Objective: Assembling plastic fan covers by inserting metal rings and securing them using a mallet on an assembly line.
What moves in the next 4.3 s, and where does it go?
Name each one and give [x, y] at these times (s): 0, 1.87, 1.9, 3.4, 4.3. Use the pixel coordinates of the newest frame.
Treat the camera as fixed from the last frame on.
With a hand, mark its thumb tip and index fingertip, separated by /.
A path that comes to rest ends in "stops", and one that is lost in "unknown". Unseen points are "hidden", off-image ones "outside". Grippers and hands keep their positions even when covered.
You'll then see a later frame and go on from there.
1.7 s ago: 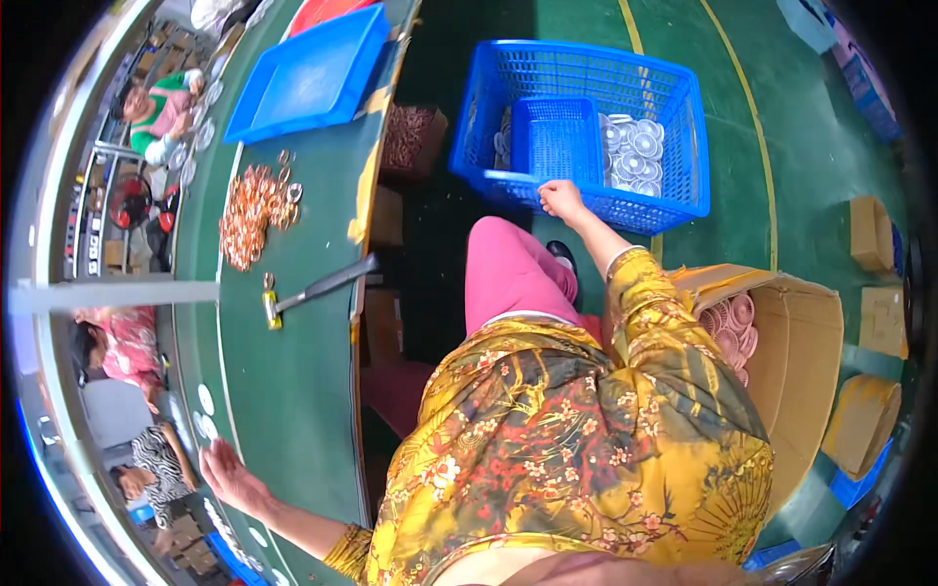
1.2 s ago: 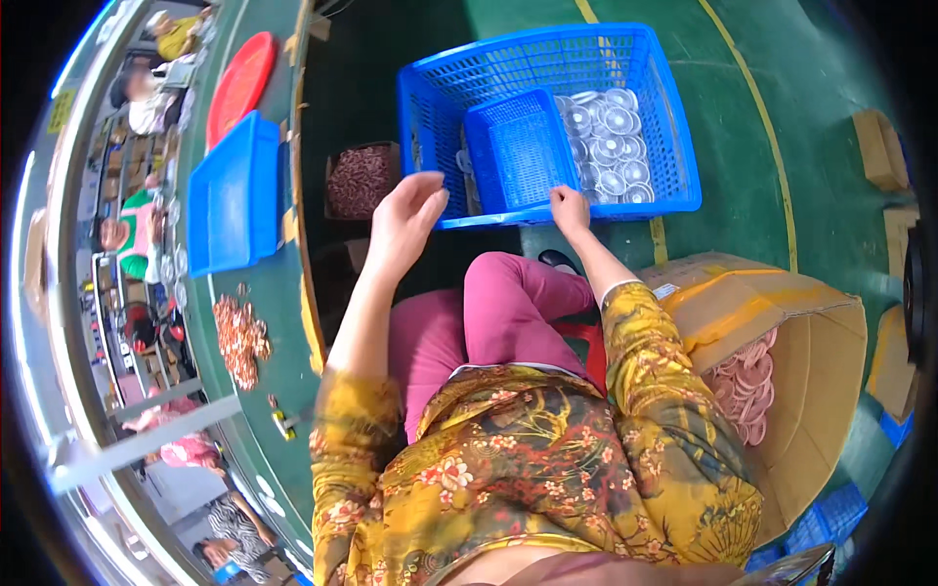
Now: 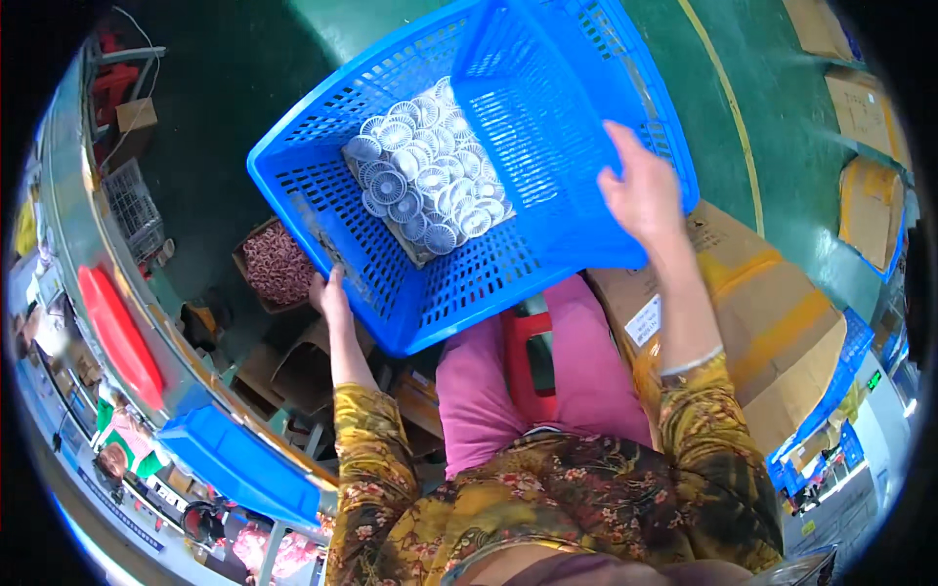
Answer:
large blue plastic crate: [462, 168] [493, 166] [493, 166] [479, 172] [445, 192]
small blue plastic basket: [539, 125] [424, 182] [417, 179] [436, 203] [455, 212]
pile of white fan covers: [425, 173] [425, 173] [425, 173] [443, 169] [465, 225]
left hand: [340, 263]/[339, 264] [400, 224]/[385, 201] [395, 217]/[376, 192] [404, 240]/[395, 227] [409, 252]/[401, 230]
right hand: [611, 168]/[612, 123] [569, 143]/[578, 127] [590, 123]/[600, 105] [645, 128]/[650, 129] [588, 126]/[601, 113]

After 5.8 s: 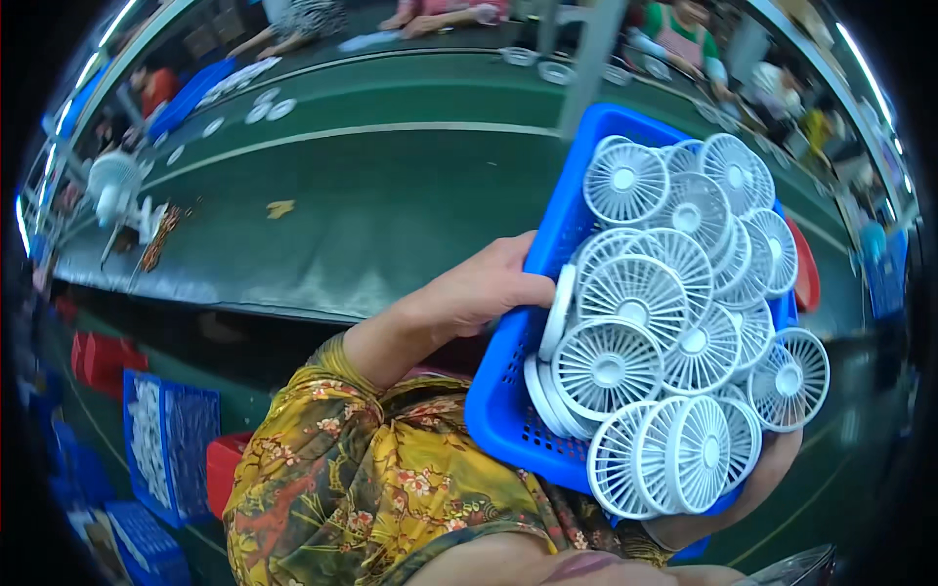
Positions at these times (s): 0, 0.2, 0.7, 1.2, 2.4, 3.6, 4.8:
small blue plastic basket: [638, 322] [458, 223] [288, 217] [283, 176] stops
pile of white fan covers: [674, 315] [458, 196] [275, 192] [272, 155] stops
white round fan cover: hidden hidden hidden [353, 71] [398, 219] [369, 217] [457, 229]
white round fan cover: hidden hidden hidden [314, 99] [435, 212] stops
copper metal ring: hidden hidden hidden hidden hidden [542, 236] [462, 242]
left hand: [574, 305]/[593, 262] [361, 248]/[373, 209] [243, 269]/[240, 253] [256, 309]/[244, 289] [382, 174]/[362, 150] [374, 222]/[366, 218] [455, 246]/[464, 223]
right hand: [769, 337]/[756, 312] [661, 212]/[647, 193] [371, 90]/[354, 126] [355, 85]/[355, 87] [618, 189]/[629, 188] [541, 227]/[549, 227] [472, 265]/[471, 237]

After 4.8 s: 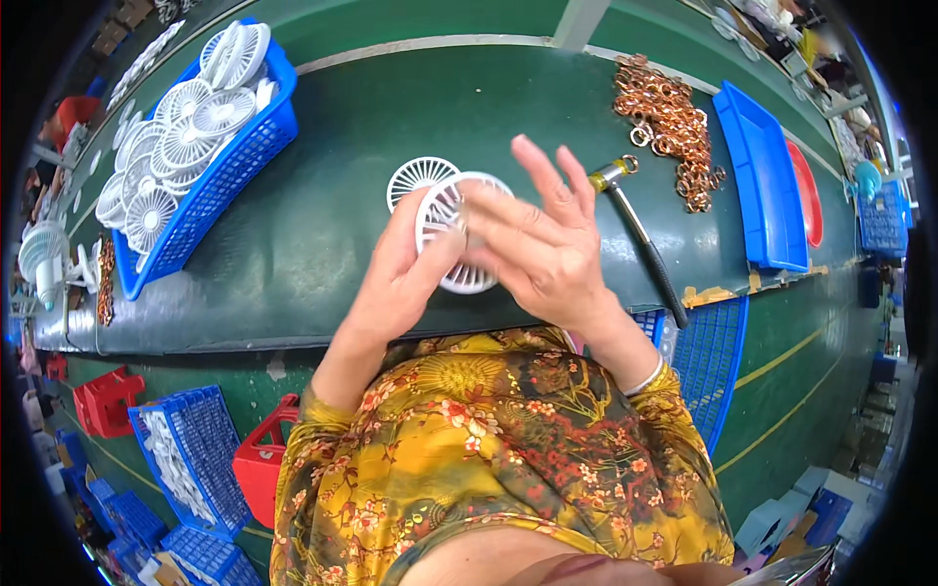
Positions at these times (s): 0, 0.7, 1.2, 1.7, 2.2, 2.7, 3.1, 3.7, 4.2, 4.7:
white round fan cover: [463, 231] [330, 219] stops
white round fan cover: hidden hidden hidden [193, 110] [435, 199] [541, 212] [611, 264] [229, 257] [273, 255] [273, 255]
copper metal ring: hidden hidden hidden [586, 165] [450, 195] hidden hidden hidden hidden hidden
left hand: [452, 232]/[456, 188] [353, 229]/[337, 195] [252, 123]/[253, 92] [194, 128]/[185, 122] [410, 193]/[403, 175] [542, 228]/[525, 178] [606, 303]/[614, 242] [246, 261]/[222, 248] [230, 165]/[191, 166] [250, 142]/[226, 148]
right hand: [475, 250]/[473, 217] [641, 177]/[646, 180] [667, 191]/[675, 193] [583, 184]/[589, 175] [457, 213]/[465, 204] [556, 209]/[553, 180] [623, 262]/[628, 202] [606, 143]/[619, 130] [657, 139]/[664, 148] [655, 163]/[657, 156]

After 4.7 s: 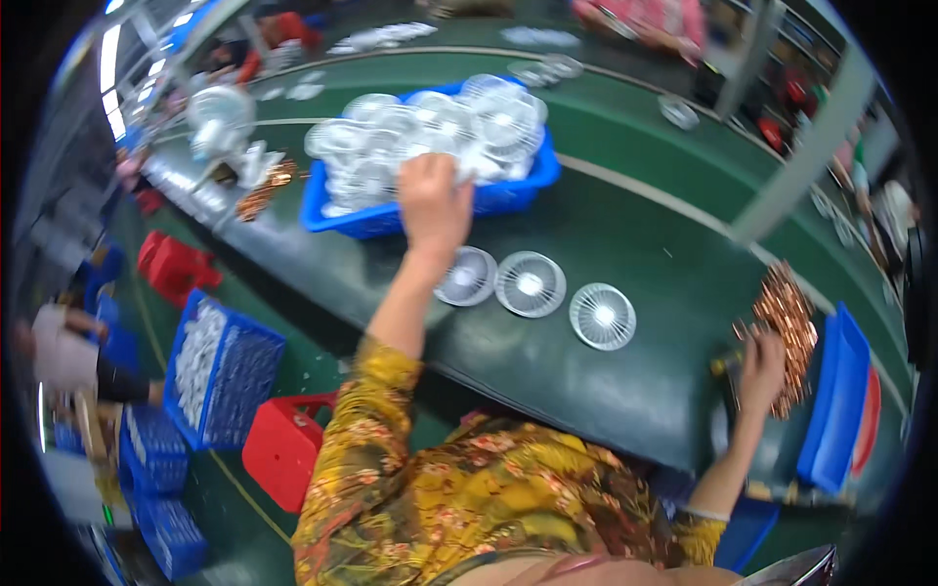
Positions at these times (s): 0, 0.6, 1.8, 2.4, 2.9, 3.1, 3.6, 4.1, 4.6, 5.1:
white round fan cover: [602, 316] [602, 316] [602, 316] [602, 316] [602, 316] [602, 316] [563, 306] [498, 269] stops
white round fan cover: [435, 149] [617, 327] [656, 386] [650, 387] [650, 387] [641, 388] [583, 351] [518, 303] stops
black-handled mallet: [730, 388] [730, 388] [730, 388] [730, 388] [730, 388] [730, 388] [699, 382] [672, 376] [417, 320] [374, 282]
copper metal ring: hidden hidden hidden [717, 311] [686, 321] [648, 335] [702, 348] [661, 348] [524, 243] [582, 236]
left hand: [468, 188]/[450, 180] [605, 323]/[608, 303] [644, 402]/[664, 376] [430, 171]/[405, 141] [468, 178]/[451, 179] [476, 178]/[459, 176] [597, 369]/[609, 315] [554, 347]/[548, 327] [449, 332]/[450, 333] [385, 307]/[381, 307]
right hand: [752, 346]/[755, 339] [622, 348]/[633, 346] [733, 313]/[746, 318] [717, 326]/[720, 319] [684, 331]/[688, 328] [644, 342]/[649, 340] [701, 362]/[705, 357] [660, 353]/[663, 356] [532, 245]/[530, 251] [577, 245]/[585, 242]

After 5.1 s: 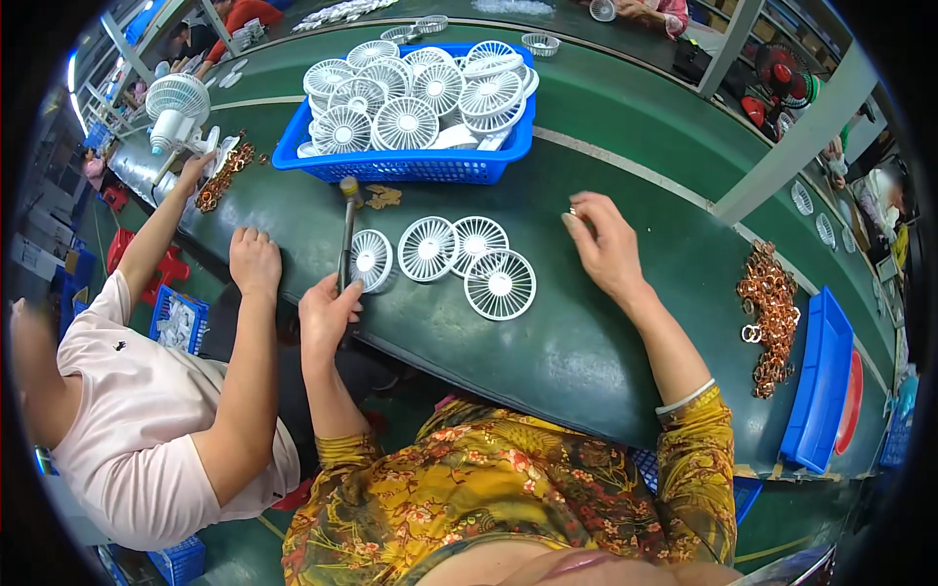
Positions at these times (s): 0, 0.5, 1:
small blue plastic basket: [410, 120] [431, 115] [516, 137]
pile of white fan covers: [415, 98] [415, 98] [529, 119]
white round fan cover: [428, 249] [428, 249] [389, 256]
white round fan cover: [478, 246] [478, 246] [448, 232]
white round fan cover: [500, 284] [500, 284] [458, 267]
black-handled mallet: [346, 256] [369, 229] [369, 229]
copper metal ring: [570, 211] [505, 159] [610, 220]
left hand: [359, 282]/[354, 282] [429, 279]/[415, 252] [480, 290]/[475, 248]
right hand: [565, 220]/[573, 217] [500, 185]/[512, 174] [606, 237]/[612, 231]

